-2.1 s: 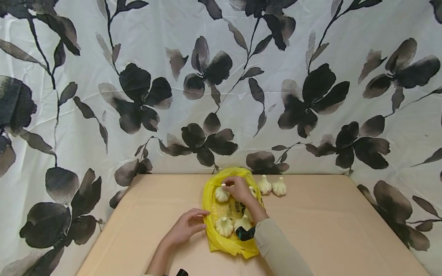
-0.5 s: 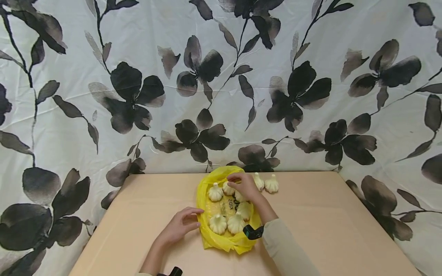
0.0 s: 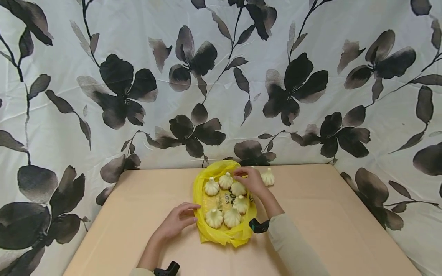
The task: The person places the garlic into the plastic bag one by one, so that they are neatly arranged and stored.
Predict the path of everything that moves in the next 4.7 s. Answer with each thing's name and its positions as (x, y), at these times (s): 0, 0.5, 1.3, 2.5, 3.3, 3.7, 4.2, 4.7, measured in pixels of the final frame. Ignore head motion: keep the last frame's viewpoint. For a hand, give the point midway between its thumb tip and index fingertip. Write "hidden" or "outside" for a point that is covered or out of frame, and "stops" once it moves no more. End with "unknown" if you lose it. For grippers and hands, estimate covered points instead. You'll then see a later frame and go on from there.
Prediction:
right hand: (232, 176) (246, 175) (263, 171) (270, 169) (268, 169) (270, 170) (271, 171) (268, 174)

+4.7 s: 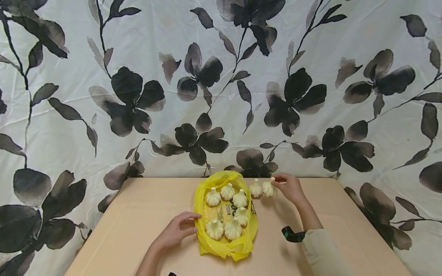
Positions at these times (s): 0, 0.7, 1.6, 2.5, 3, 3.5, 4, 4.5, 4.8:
white garlic bulb: (269, 189) (256, 187) (231, 190) (224, 200) (221, 201) (222, 197) (222, 192) (219, 196) (218, 199)
left hand: (197, 225) (197, 224) (200, 221) (200, 220) (200, 219) (203, 214) stops
right hand: (271, 180) (256, 177) (233, 182) (222, 192) (218, 192) (220, 187) (220, 184) (216, 189) (215, 193)

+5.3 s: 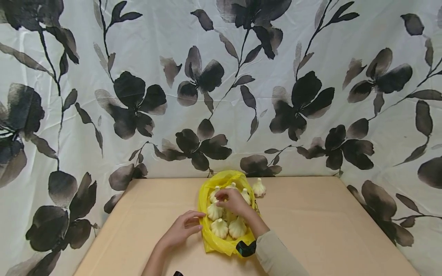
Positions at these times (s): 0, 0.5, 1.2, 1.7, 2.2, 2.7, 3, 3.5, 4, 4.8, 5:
right hand: (214, 202) (221, 195) (235, 190) (247, 190) (256, 187) (259, 183) (260, 180) (258, 177) (257, 179) (260, 182) (260, 183)

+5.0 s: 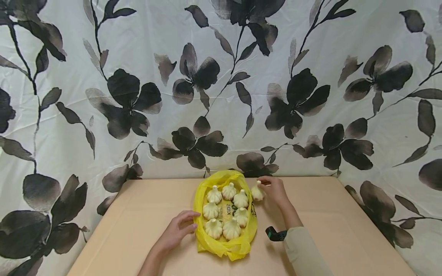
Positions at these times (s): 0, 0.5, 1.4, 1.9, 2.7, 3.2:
white garlic bulb: (258, 192) (262, 189) (249, 187) (241, 196) (236, 203) (235, 205)
right hand: (257, 183) (260, 180) (243, 179) (233, 188) (228, 195) (227, 197)

